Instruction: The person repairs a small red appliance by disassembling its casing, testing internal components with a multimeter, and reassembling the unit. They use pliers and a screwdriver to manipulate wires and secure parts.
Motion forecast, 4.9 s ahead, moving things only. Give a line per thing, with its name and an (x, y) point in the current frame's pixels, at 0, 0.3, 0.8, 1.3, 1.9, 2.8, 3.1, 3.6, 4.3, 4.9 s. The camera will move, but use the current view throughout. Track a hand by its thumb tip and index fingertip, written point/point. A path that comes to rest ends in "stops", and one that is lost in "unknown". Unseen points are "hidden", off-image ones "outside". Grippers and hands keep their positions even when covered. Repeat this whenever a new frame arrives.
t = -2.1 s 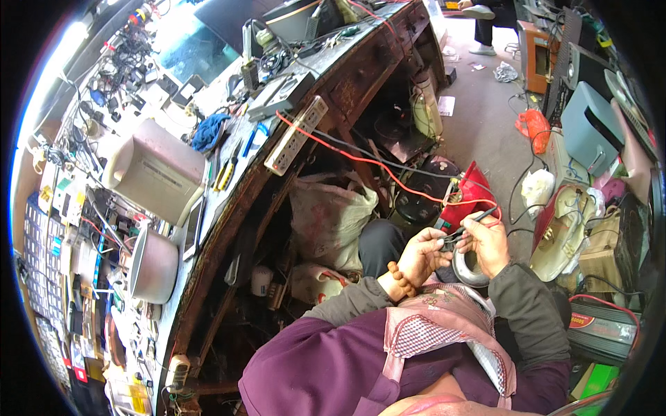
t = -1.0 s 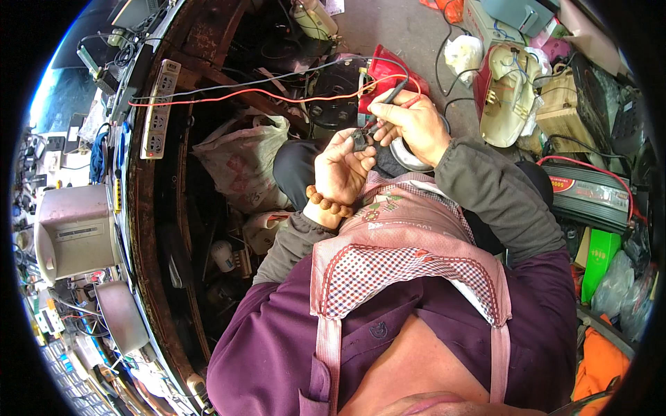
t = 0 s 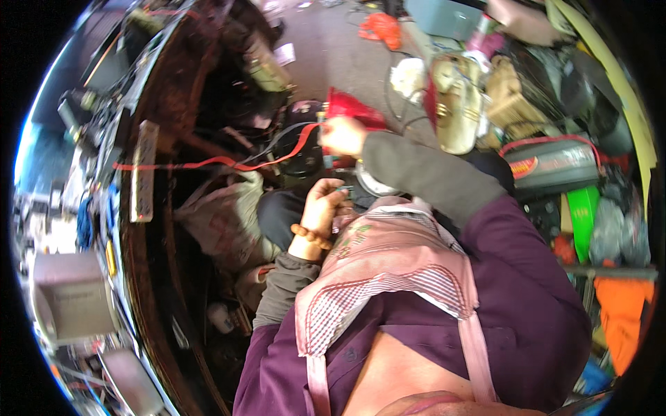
red and black multimeter probes: (331, 127) (262, 172) hidden hidden hidden hidden hidden hidden hidden hidden
small black switch component: (344, 193) (338, 155) (330, 103) (272, 100) (272, 96) hidden hidden hidden hidden hidden
red appliance housing with cream interior and wiring: (352, 116) (352, 116) (352, 116) (352, 116) (344, 118) (369, 131) (380, 142) (383, 144) stops
green rocker switch: hidden (333, 161) (333, 161) (333, 161) hidden hidden (381, 201) (367, 197) hidden hidden
left hand: (343, 192)/(343, 184) (289, 175)/(296, 173) (322, 98)/(325, 100) (265, 87)/(268, 89) (257, 83)/(260, 84) (307, 89)/(308, 84) (338, 127)/(329, 127) (336, 171)/(324, 174) (352, 179)/(349, 183) (332, 174)/(332, 175)
right hand: (319, 143)/(323, 139) (276, 195)/(261, 185) (427, 148)/(424, 139) (386, 144)/(389, 130) (340, 129)/(369, 108) (406, 151)/(400, 127) (409, 169)/(401, 151) (400, 172)/(392, 161) (391, 171)/(386, 173) (445, 135)/(438, 135)

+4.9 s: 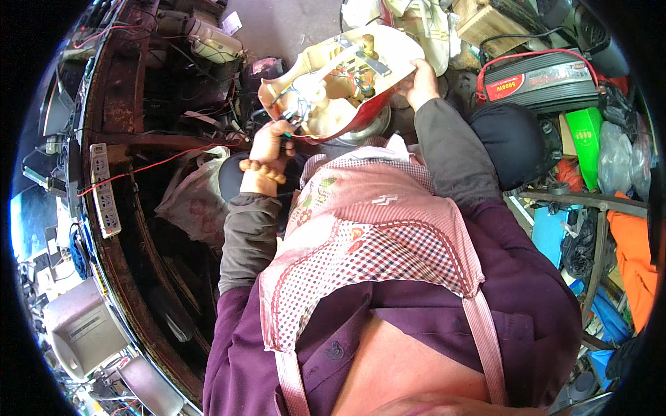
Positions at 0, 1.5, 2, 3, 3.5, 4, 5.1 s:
small black switch component: hidden hidden hidden (177, 81) (91, 247) (88, 241) hidden
red appliance housing with cream interior and wiring: (341, 83) (349, 95) (358, 90) (333, 87) stops
blue-handled cutting pliers: hidden hidden hidden (93, 216) (93, 216) (93, 216) (105, 225)
left hand: (286, 125)/(288, 127) (285, 79)/(276, 83) (264, 74)/(271, 74) (184, 82)/(175, 77) (89, 233)/(83, 241) (89, 241)/(85, 245) (84, 254)/(88, 248)
right hand: (411, 57)/(404, 60) (411, 139)/(408, 123) (414, 138)/(412, 122) (420, 71)/(410, 56) (382, 36)/(374, 33) (394, 49)/(387, 45) (396, 64)/(393, 58)

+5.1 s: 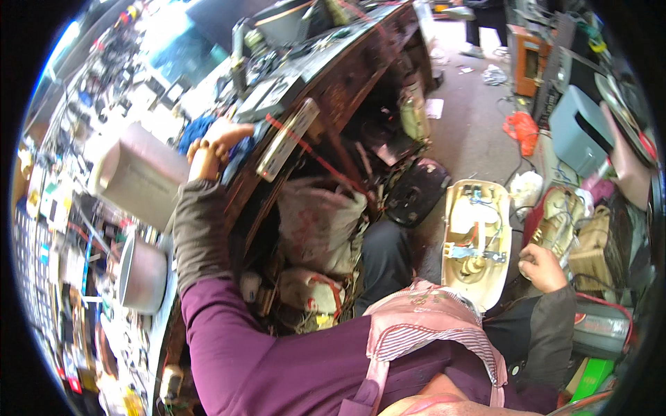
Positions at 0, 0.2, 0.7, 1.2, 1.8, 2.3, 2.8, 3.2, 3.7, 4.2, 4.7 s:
blue-handled cutting pliers: (241, 148) (235, 150) (267, 127) (495, 225) (506, 222) (483, 195) (480, 199) (479, 199) (474, 197) (474, 196) (481, 199)
left hand: (205, 142)/(211, 142) (223, 138)/(221, 140) (249, 106)/(253, 106) (502, 213)/(507, 215) (464, 188)/(464, 170) (466, 193)/(472, 183) (469, 198)/(475, 184) (472, 196)/(473, 184) (472, 198)/(472, 185) (472, 197)/(472, 183) (475, 192)/(471, 181)
right hand: (523, 264)/(524, 257) (520, 264)/(522, 257) (521, 270)/(523, 264) (495, 237)/(484, 225) (499, 224)/(502, 207) (483, 198)/(483, 187) (480, 199)/(479, 189) (479, 200)/(478, 189) (478, 198)/(476, 193) (476, 198)/(476, 190) (480, 200)/(482, 189)

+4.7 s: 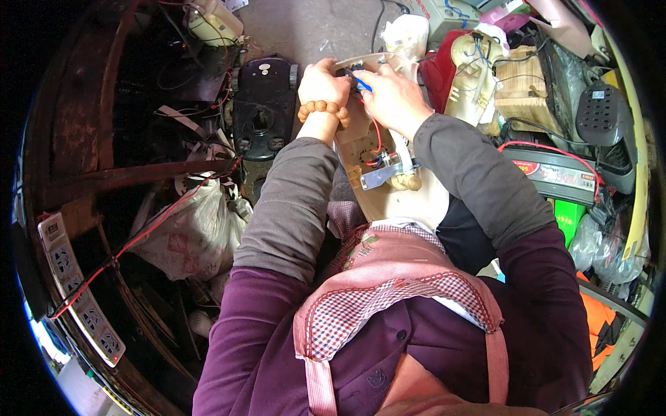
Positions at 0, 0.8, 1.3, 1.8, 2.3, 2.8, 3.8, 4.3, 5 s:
red appliance housing with cream interior and wiring: (389, 141) (389, 144) (384, 140) (381, 142) (384, 133) (384, 123) (380, 119) (390, 131) (387, 147)
blue-handled cutting pliers: (361, 84) (354, 81) (359, 86) (360, 78) (376, 76) (477, 149) (445, 155) (446, 151) (442, 157)
green rocker switch: hidden hidden hidden hidden hidden hidden hidden (383, 86) (375, 99)
left hand: (348, 78)/(333, 64) (344, 76)/(333, 64) (340, 77)/(331, 66) (341, 81)/(332, 71) (340, 74)/(332, 63) (343, 73)/(325, 60) (340, 104)/(333, 122) (355, 115)/(356, 102) (369, 148)/(365, 97)
right hand: (365, 93)/(360, 74) (361, 84)/(357, 76) (366, 95)/(360, 79) (363, 93)/(358, 79) (383, 83)/(381, 67) (460, 156)/(468, 144) (444, 167)/(447, 154) (433, 164)/(436, 148) (429, 171)/(433, 156)

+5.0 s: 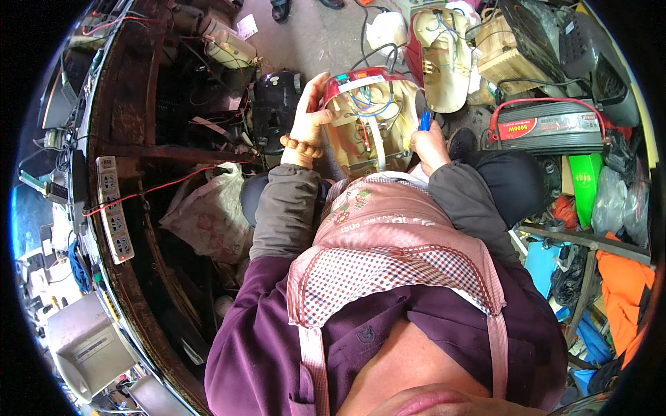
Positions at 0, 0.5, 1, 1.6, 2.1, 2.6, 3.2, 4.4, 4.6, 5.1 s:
red appliance housing with cream interior and wiring: (370, 121) (370, 120) (368, 117) (362, 116) (379, 93) (370, 96) (355, 113) (339, 127) stops
blue-handled cutting pliers: (425, 122) (423, 120) (414, 124) (406, 132) (431, 117) (429, 117) (439, 120) (332, 117) (329, 121) (327, 114)
green rocker switch: (342, 79) (341, 76) (336, 73) (328, 71) (332, 67) (317, 77) (307, 111) (306, 126) (304, 127) (308, 122)
left hand: (335, 111)/(329, 77) (334, 105)/(323, 74) (347, 104)/(345, 98) (314, 72)/(331, 70) (317, 64)/(336, 59) (304, 66)/(319, 65) (295, 95)/(307, 89) (288, 110)/(297, 100) (286, 112)/(296, 101) (288, 106)/(305, 97)
right hand: (414, 136)/(417, 123) (411, 132)/(416, 124) (411, 133)/(414, 126) (400, 142)/(404, 138) (416, 120)/(418, 116) (413, 114)/(417, 116) (424, 115)/(432, 110) (343, 115)/(317, 112) (344, 121)/(318, 116) (343, 120)/(326, 110)

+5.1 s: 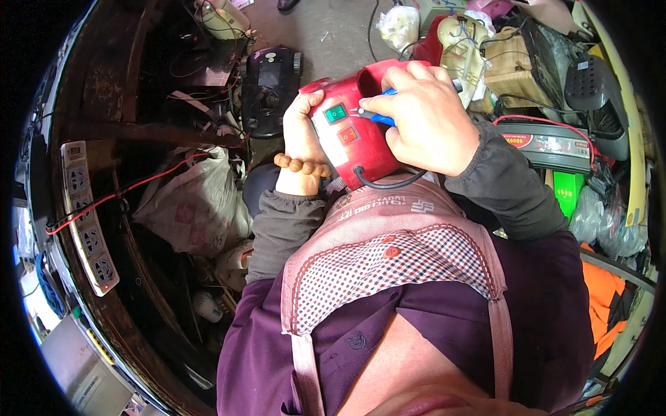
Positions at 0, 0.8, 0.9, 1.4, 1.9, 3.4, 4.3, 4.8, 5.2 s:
red appliance housing with cream interior and wiring: (366, 123) (371, 124) (371, 123) (371, 120) (382, 117) (401, 105) (412, 112) (399, 109) (397, 118)
blue-handled cutting pliers: (377, 113) (377, 109) (377, 109) (380, 122) (423, 84) (420, 86) (430, 77) (430, 80) (416, 86)
green rocker switch: (335, 113) (340, 115) (338, 115) (334, 111) (344, 105) (383, 77) (411, 77) (400, 57) (383, 65)
left hand: (316, 92)/(333, 83) (321, 93)/(332, 83) (319, 93)/(331, 84) (318, 90)/(336, 84) (328, 84)/(341, 80) (369, 71)/(375, 70) (386, 69)/(391, 73) (371, 66)/(368, 57) (370, 84)/(376, 46)
right hand: (395, 123)/(374, 107) (393, 128)/(375, 112) (392, 130)/(373, 113) (391, 129)/(364, 107) (420, 101)/(405, 68) (414, 83)/(414, 68) (411, 88)/(409, 70) (402, 56)/(398, 51) (387, 60)/(386, 51)

